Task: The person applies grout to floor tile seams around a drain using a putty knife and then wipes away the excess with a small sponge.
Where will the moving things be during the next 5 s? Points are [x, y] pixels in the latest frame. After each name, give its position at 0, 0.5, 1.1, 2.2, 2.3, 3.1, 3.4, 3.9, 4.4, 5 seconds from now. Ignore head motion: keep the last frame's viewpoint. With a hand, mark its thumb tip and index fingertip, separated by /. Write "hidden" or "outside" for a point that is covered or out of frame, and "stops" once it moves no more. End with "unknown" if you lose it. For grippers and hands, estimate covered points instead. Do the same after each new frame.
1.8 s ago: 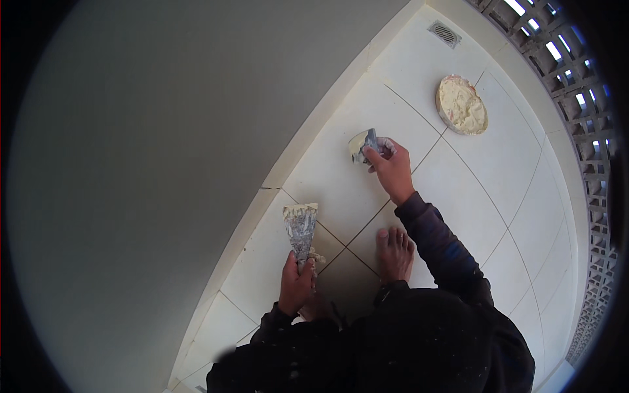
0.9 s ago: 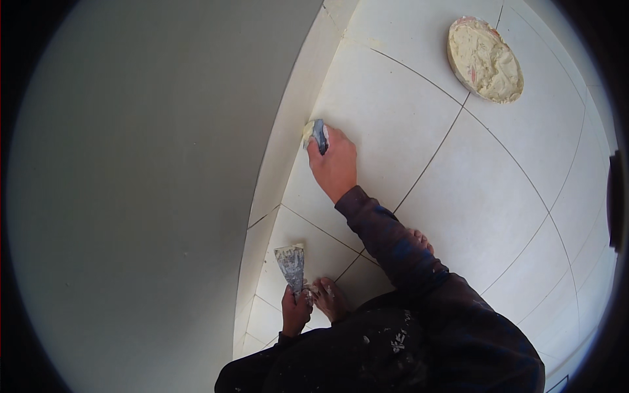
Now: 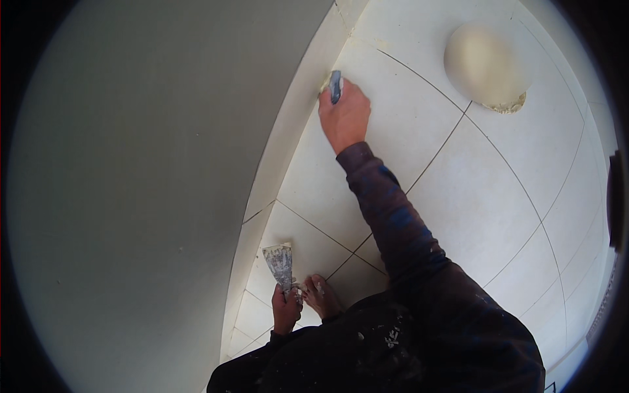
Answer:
small dark flat scraper: [333, 85] [341, 114] [337, 109] [349, 194] [352, 196] [373, 214] [369, 204] [351, 185] [338, 205] [421, 179]
metal putty knife with handle: [281, 268] [280, 265] [284, 261] [330, 229] [332, 229] [345, 231] [325, 223] [307, 235] [302, 251] [295, 277]
left hand: [295, 288]/[293, 285] [294, 285]/[293, 281] [297, 282]/[296, 277] [323, 263]/[338, 253] [325, 264]/[340, 253] [324, 253]/[325, 243] [313, 252]/[311, 245] [315, 260]/[306, 253] [316, 230]/[309, 210] [337, 160]/[336, 142]
right hand: [324, 90]/[333, 89] [337, 120]/[339, 124] [332, 117]/[340, 124] [348, 221]/[340, 207] [349, 223]/[342, 209] [380, 219]/[369, 216] [382, 209]/[373, 201] [362, 192]/[356, 187] [347, 212]/[343, 202] [426, 185]/[415, 181]

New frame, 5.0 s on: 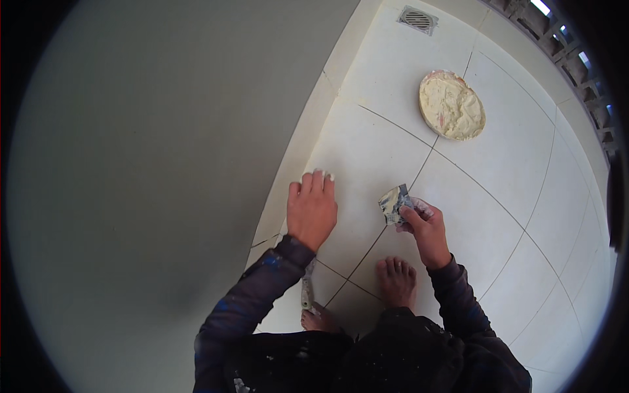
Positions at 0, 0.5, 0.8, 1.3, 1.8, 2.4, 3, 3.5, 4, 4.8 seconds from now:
small dark flat scraper: [396, 204] [411, 203] [396, 208] [392, 211] [405, 207] [353, 227] [365, 225] [330, 239] [305, 274] [302, 239]
left hand: [327, 195]/[326, 181] [305, 170]/[306, 156] [282, 239]/[283, 223] [329, 130]/[328, 112] [302, 206]/[311, 185] [258, 329]/[251, 317] [287, 250]/[283, 231] [274, 314]/[269, 297] [283, 292]/[288, 270] [293, 300]/[295, 297]
right hand: [400, 208]/[392, 208] [418, 207]/[410, 204] [404, 213]/[397, 208] [401, 213]/[394, 209] [410, 211]/[403, 207] [362, 228]/[355, 227] [374, 228]/[365, 225] [334, 242]/[332, 239] [312, 277]/[306, 270] [302, 246]/[307, 244]

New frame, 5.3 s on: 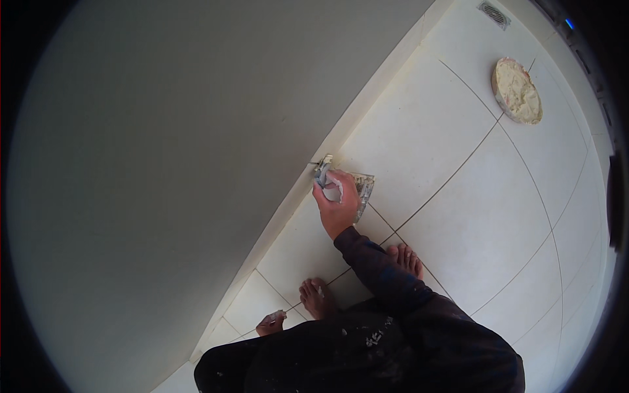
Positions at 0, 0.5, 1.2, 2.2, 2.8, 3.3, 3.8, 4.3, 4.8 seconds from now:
small dark flat scraper: [323, 171] [302, 201] [325, 179] [388, 180] [442, 210] [400, 211] [384, 205] [374, 222] [322, 179]
left hand: [283, 305]/[283, 305] [309, 284]/[304, 282] [308, 283]/[303, 282] [320, 258]/[322, 250] [372, 239]/[371, 229] [375, 227]/[368, 207] [357, 219]/[369, 206] [339, 236]/[344, 214] [287, 260]/[285, 250]
right hand: [318, 185]/[329, 174] [302, 209]/[312, 195] [314, 190]/[322, 171] [387, 190]/[384, 181] [446, 217]/[442, 206] [403, 220]/[398, 208] [384, 219]/[389, 194] [386, 225]/[374, 219] [317, 185]/[322, 191]

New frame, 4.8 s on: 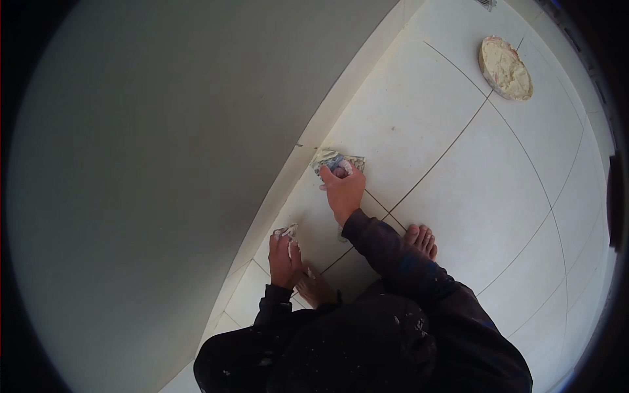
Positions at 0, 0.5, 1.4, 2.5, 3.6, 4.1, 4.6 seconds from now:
small dark flat scraper: [327, 162] [320, 157] [348, 146] [324, 161] [321, 156] [319, 155] [299, 177]
left hand: [294, 243]/[292, 233] [284, 248]/[288, 243] [288, 245]/[291, 242] [347, 262]/[326, 239] [340, 262]/[324, 246] [338, 262]/[321, 244] [336, 260]/[318, 246]
right hand: [322, 168]/[328, 174] [308, 165]/[318, 157] [338, 154]/[348, 150] [320, 164]/[320, 170] [317, 162]/[316, 162] [314, 157]/[314, 156] [304, 188]/[303, 171]

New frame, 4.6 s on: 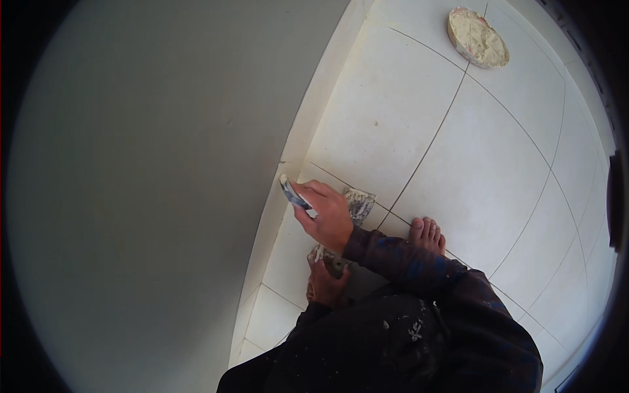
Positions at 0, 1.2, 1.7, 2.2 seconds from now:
small dark flat scraper: [293, 193] [356, 191] [396, 187] [399, 183]
left hand: [347, 267]/[326, 256] [314, 242]/[306, 227] [350, 217]/[345, 203] [380, 211]/[376, 189]
right hand: [301, 203]/[296, 185] [359, 205]/[350, 186] [400, 203]/[388, 182] [398, 204]/[393, 178]

